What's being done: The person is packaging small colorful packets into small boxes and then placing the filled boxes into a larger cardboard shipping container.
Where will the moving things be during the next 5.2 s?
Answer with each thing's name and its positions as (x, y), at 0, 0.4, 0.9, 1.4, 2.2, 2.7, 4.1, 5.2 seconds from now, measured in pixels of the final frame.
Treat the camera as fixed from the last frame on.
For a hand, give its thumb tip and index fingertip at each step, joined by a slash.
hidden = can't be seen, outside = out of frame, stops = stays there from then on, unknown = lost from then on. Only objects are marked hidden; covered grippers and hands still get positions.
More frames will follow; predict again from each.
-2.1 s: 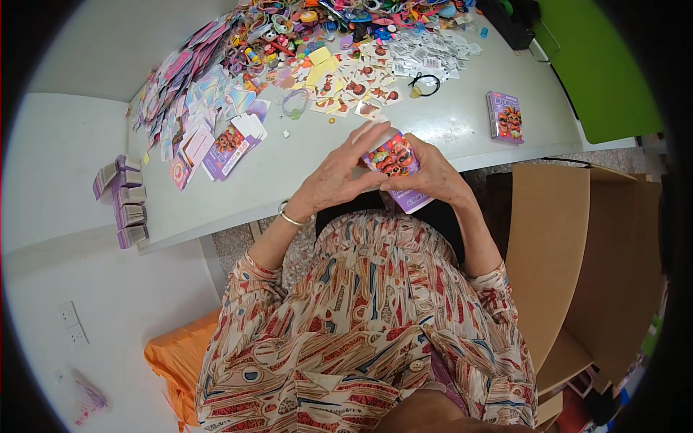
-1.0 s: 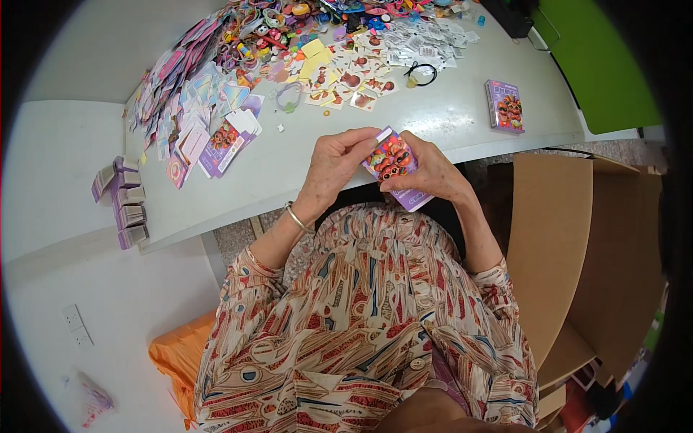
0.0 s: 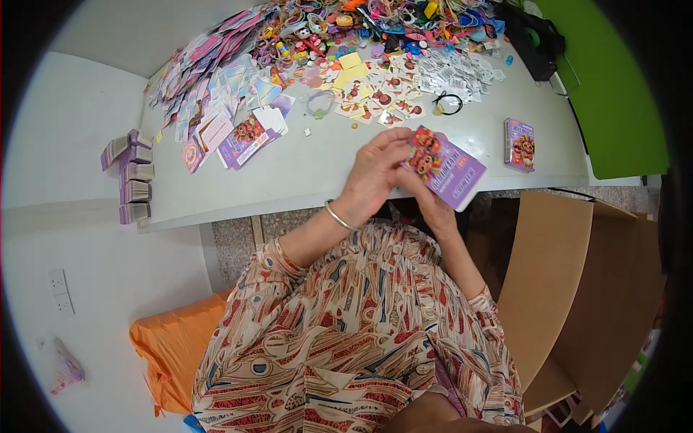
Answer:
purple printed small box: (444, 167) (445, 143) (431, 144) (426, 140) (408, 140) (406, 134) (454, 136) (451, 134)
pastel holographic card: hidden hidden hidden hidden (252, 85) (367, 94) hidden hidden
left hand: (407, 145)/(412, 132) (343, 120)/(334, 103) (346, 109)/(339, 93) (283, 96)/(268, 83) (262, 88)/(247, 80) (356, 75)/(348, 79) (426, 68)/(415, 60) (416, 67)/(412, 65)
right hand: (397, 178)/(416, 137) (433, 151)/(440, 138) (426, 158)/(442, 124) (410, 166)/(446, 136) (394, 166)/(432, 140) (395, 156)/(433, 138) (437, 156)/(477, 148) (434, 153)/(475, 145)

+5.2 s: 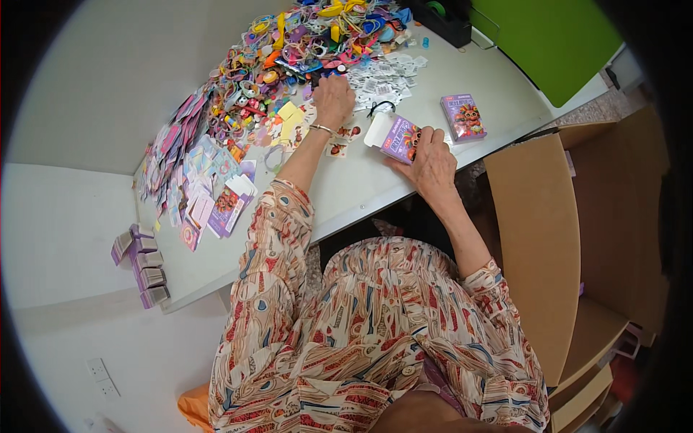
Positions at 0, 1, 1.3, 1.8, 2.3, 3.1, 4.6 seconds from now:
purple printed small box: (397, 139) (397, 138) (399, 138) (414, 119) (399, 122) (392, 135) (430, 130)
small white square packet: hidden hidden (360, 87) (371, 113) (352, 101) (366, 122) hidden
left hand: (349, 91)/(345, 90) (361, 81)/(360, 76) (359, 88)/(358, 83) (363, 111)/(366, 105) (351, 99)/(351, 95) (368, 122)/(364, 113) (386, 113)/(376, 107)
right hand: (390, 161)/(424, 138) (389, 161)/(423, 139) (391, 161)/(425, 139) (395, 145)/(407, 109) (389, 151)/(410, 120) (385, 160)/(412, 119) (406, 147)/(449, 127)

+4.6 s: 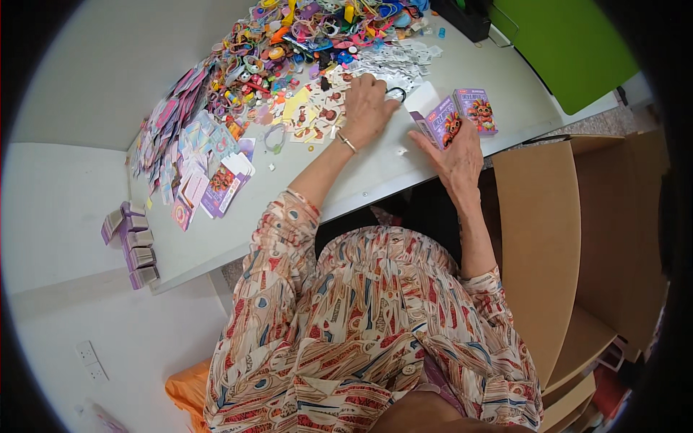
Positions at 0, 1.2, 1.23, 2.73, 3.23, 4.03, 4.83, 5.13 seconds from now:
purple printed small box: (440, 121) (396, 126) (395, 126) (388, 151) (392, 154) (390, 157) stops
black hair tie with yellow charm: (395, 96) (330, 79) (335, 80) hidden hidden hidden hidden hidden
left hand: (394, 99)/(384, 92) (327, 70)/(327, 73) (333, 69)/(334, 71) (377, 153)/(382, 143) (384, 154)/(381, 124) (383, 148)/(382, 141) (376, 152)/(381, 140) (377, 150)/(386, 137)
right hand: (414, 137)/(458, 121) (383, 151)/(424, 124) (380, 151)/(421, 124) (375, 171)/(405, 120) (382, 171)/(399, 126) (383, 174)/(403, 125) (380, 177)/(395, 123) (378, 175)/(403, 119)

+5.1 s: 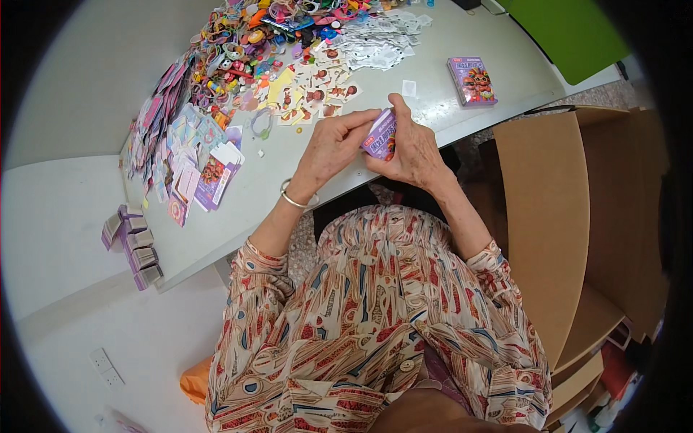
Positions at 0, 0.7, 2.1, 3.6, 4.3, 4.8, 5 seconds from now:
purple printed small box: (380, 136) (384, 136) (468, 77) (471, 82) stops
purple printed small box: (213, 175) (213, 175) (213, 175) (340, 131) (348, 148) (358, 164) (362, 166)
left hand: (368, 127)/(378, 112) (370, 140)/(373, 127) (367, 150)/(370, 135) (327, 144)/(331, 140) (337, 154)/(330, 125) (346, 179)/(345, 122) (354, 183)/(352, 134)
right hand: (372, 153)/(395, 92) (375, 150)/(385, 107) (453, 73)/(489, 52) (328, 149)/(355, 110) (345, 169)/(351, 136) (362, 189)/(350, 156) (362, 190)/(350, 155)

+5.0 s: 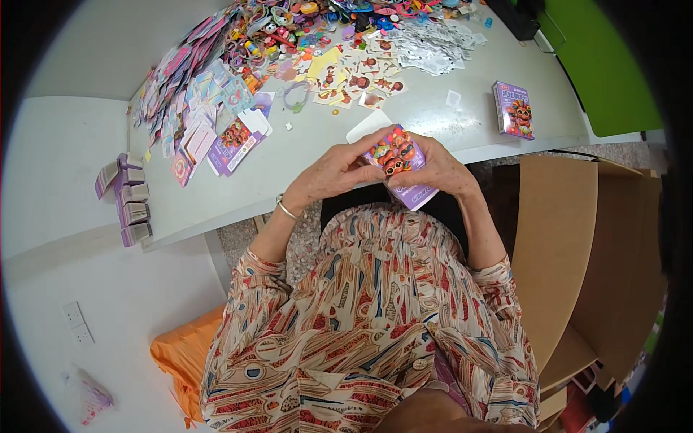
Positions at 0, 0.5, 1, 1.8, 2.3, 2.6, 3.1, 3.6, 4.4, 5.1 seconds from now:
purple printed small box: (401, 163) (405, 165) (402, 166) (405, 176) (407, 169) (412, 169) (453, 122) (446, 131) (432, 132) (488, 150)
left hand: (384, 178)/(391, 129) (380, 144)/(384, 128) (375, 141)/(381, 131) (382, 149)/(384, 145) (372, 154)/(378, 142) (372, 150)/(377, 144) (385, 120)/(378, 110) (374, 109)/(368, 102) (410, 92)/(409, 87) (407, 50)/(405, 48)
right hand: (390, 186)/(384, 149) (394, 181)/(388, 146) (393, 187)/(388, 152) (394, 196)/(387, 163) (394, 182)/(388, 148) (409, 164)/(408, 130) (431, 143)/(462, 99) (433, 148)/(465, 108) (425, 159)/(452, 116) (457, 165)/(490, 134)

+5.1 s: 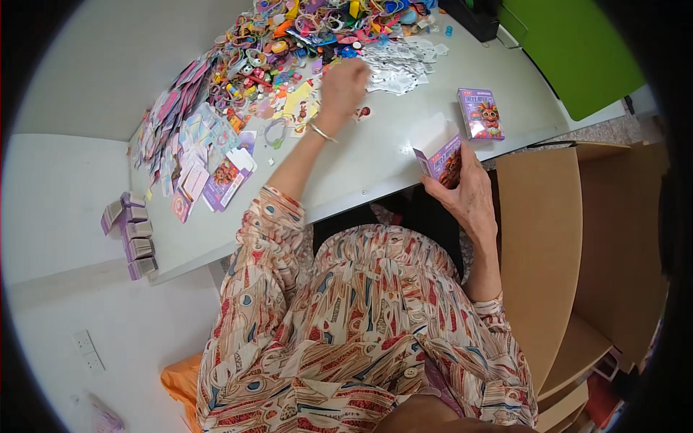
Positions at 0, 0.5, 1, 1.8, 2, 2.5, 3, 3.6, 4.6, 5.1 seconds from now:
purple printed small box: (443, 158) (418, 147) (414, 147) (408, 148) (408, 147) (405, 132) (404, 123) (404, 132) (371, 130) (374, 133)
lilac hair tie with green charm: (275, 133) (275, 133) (275, 133) (275, 133) (275, 133) (275, 133) (275, 133) (275, 133) (328, 114) hidden
left hand: (369, 75)/(368, 73) (345, 74)/(341, 72) (358, 51)/(358, 46) (394, 55)/(391, 52) (378, 51)/(375, 47) (363, 64)/(360, 70) (352, 58)/(353, 58) (392, 117)/(403, 102) (311, 106)/(314, 104) (292, 102)/(289, 97)
right hand: (427, 178)/(456, 142) (412, 175)/(437, 136) (410, 176)/(436, 138) (409, 176)/(432, 142) (409, 174)/(433, 141) (406, 160)/(432, 134) (404, 150)/(429, 124) (396, 151)/(419, 126) (372, 155)/(395, 127) (375, 158)/(396, 128)

